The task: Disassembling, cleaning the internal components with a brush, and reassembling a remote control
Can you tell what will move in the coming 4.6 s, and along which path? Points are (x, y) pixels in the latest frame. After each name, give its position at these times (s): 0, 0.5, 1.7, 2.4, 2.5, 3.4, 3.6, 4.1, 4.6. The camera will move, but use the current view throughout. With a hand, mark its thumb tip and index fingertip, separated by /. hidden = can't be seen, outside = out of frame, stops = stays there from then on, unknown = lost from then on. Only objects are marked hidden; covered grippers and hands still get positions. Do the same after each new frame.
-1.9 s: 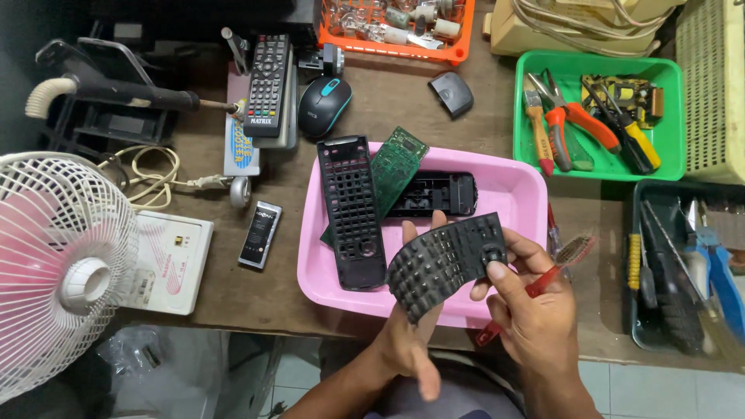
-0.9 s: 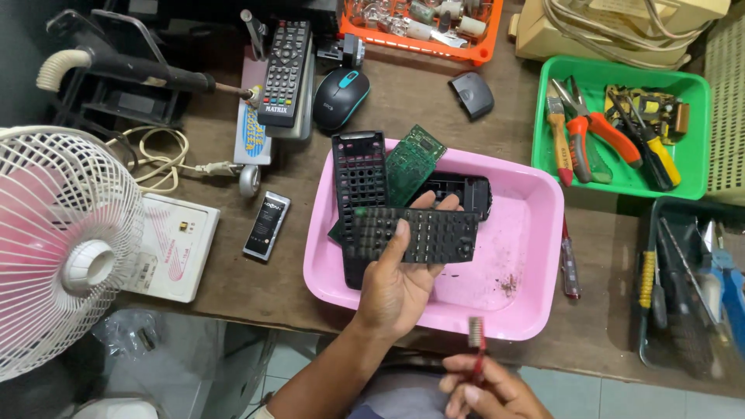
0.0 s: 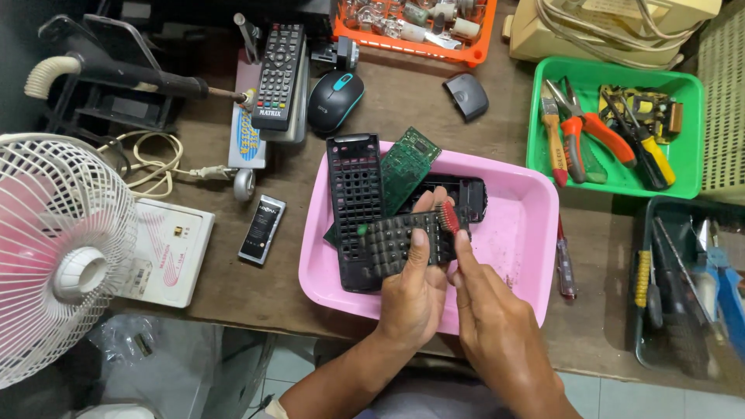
red toothbrush: (461, 247) (478, 278) (466, 297) (497, 285) (506, 265) (479, 265) (512, 279) (516, 271) (501, 282)
left hand: (417, 234)/(429, 198) (417, 232)/(427, 196) (408, 226)/(422, 194) (408, 229)/(421, 195) (410, 231)/(423, 198) (398, 230)/(417, 195) (401, 230)/(417, 194) (388, 225)/(407, 191) (402, 230)/(427, 198)
right hand: (456, 286)/(459, 236) (484, 330)/(480, 277) (478, 346)/(469, 295) (503, 335)/(502, 282) (508, 300)/(509, 250) (488, 318)/(480, 268) (522, 332)/(513, 279) (538, 323)/(519, 272) (526, 320)/(504, 279)

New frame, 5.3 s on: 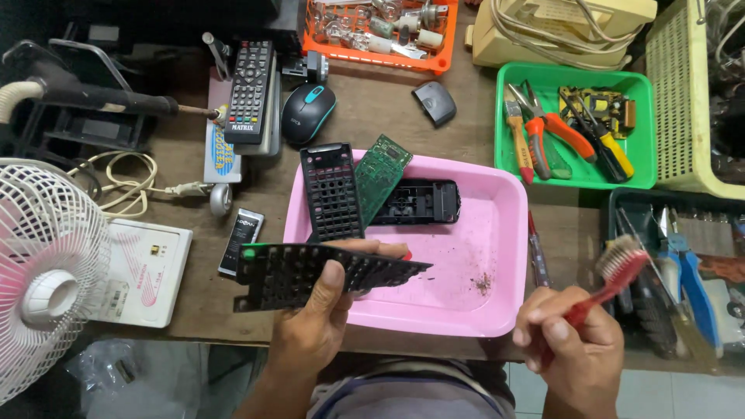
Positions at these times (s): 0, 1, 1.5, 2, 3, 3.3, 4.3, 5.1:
black rubber remote keypad: (326, 274) (458, 258) (473, 223) (478, 209) (456, 245) (441, 254) (376, 237) (373, 233)
red toothbrush: (585, 306) (524, 237) (546, 194) (549, 201) (529, 220) (518, 212) (418, 229) (445, 268)
pink plastic tray: (405, 243) (382, 272) (404, 256) (403, 258) (391, 238) stops
right hand: (552, 320)/(533, 319) (495, 261)/(499, 253) (517, 222)/(522, 218) (517, 226)/(523, 218) (507, 243)/(508, 229) (497, 246)/(492, 228) (427, 273)/(422, 233) (454, 310)/(446, 271)

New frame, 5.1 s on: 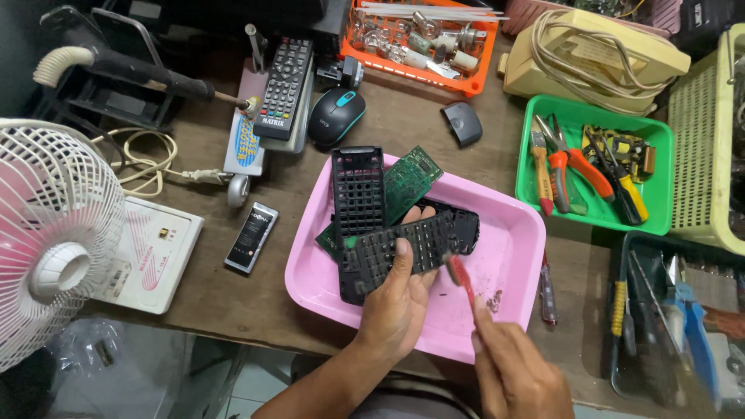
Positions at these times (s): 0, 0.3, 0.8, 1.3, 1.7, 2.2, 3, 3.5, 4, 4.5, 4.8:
black rubber remote keypad: (400, 250) (405, 251) (402, 252) (391, 258) (401, 267) (404, 267) (415, 248) (411, 247) (422, 250) (417, 256) (433, 261)
red toothbrush: (470, 296) (441, 258) (456, 284) (440, 254) (445, 249) (448, 250) (445, 285) (459, 265) (456, 290) (516, 262) (505, 260)
left hand: (403, 243)/(416, 212) (411, 248)/(423, 216) (410, 245)/(418, 210) (407, 251)/(414, 211) (417, 254)/(425, 219) (418, 252)/(428, 218) (407, 237)/(427, 212) (407, 239)/(428, 211) (413, 239)/(437, 216) (419, 245)/(445, 228) (424, 248)/(454, 234)
right hand: (475, 339)/(473, 299) (448, 310)/(446, 263) (466, 336)/(460, 290) (445, 308)/(444, 264) (448, 301)/(448, 258) (451, 303)/(451, 261) (453, 334)/(451, 291) (462, 316)/(464, 271) (473, 338)/(468, 292) (548, 317)/(527, 266) (539, 311)/(519, 264)

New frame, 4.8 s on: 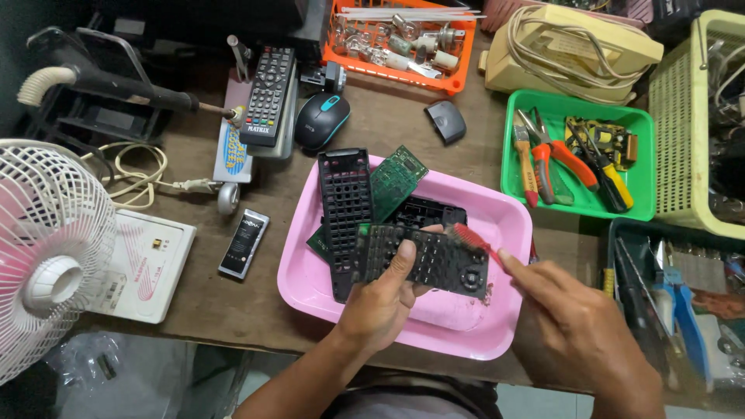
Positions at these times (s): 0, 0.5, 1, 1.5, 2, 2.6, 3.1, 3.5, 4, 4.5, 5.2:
black rubber remote keypad: (421, 257) (415, 249) (411, 249) (406, 244) (403, 244) (404, 242) (406, 236) (419, 241) stops
red toothbrush: (494, 254) (538, 249) (482, 267) (450, 291) (437, 258) (463, 268) (476, 290) (454, 281) (459, 252) (487, 279) (476, 264)
left hand: (412, 245)/(441, 230) (409, 242)/(437, 226) (417, 244)/(433, 216) (405, 235)/(422, 210) (408, 238)/(421, 208) (405, 233)/(418, 200) (404, 230)/(425, 200) (414, 231)/(434, 204) (416, 236)/(436, 208) (419, 238)/(441, 211) (414, 231)/(437, 210)
right hand: (528, 302)/(507, 257) (549, 294)/(546, 255) (493, 312)/(491, 271) (459, 335)/(456, 295) (446, 309)/(444, 266) (464, 314)/(463, 272) (479, 338)/(480, 294) (461, 329)/(460, 287) (467, 305)/(467, 260) (486, 329)/(489, 287) (481, 309)/(481, 269)

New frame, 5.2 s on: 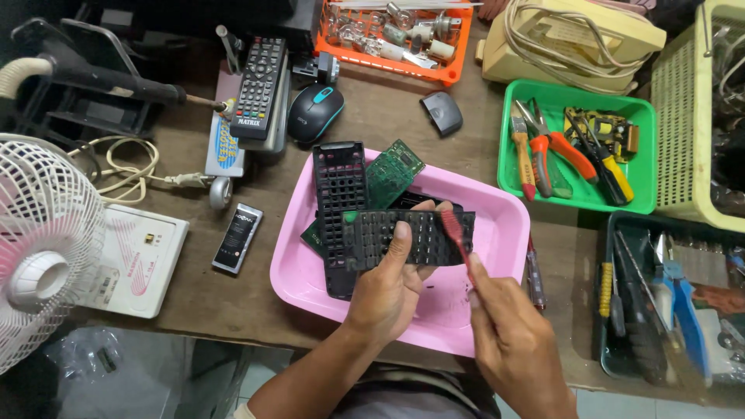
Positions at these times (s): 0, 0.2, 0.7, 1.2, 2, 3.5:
black rubber remote keypad: (409, 239) (405, 229) (396, 227) (398, 240) (421, 252) (424, 246)
red toothbrush: (466, 257) (448, 279) (455, 262) (517, 270) (502, 243) (521, 286)
left hand: (402, 225)/(425, 204) (394, 218)/(420, 200) (383, 219)/(409, 198) (383, 228)/(414, 212) (430, 265)/(448, 250) (441, 259)/(458, 248)
right hand: (471, 303)/(470, 262) (459, 327)/(454, 289) (467, 310)/(465, 269) (507, 304)/(511, 275) (491, 279)/(498, 256) (542, 311)/(531, 286)

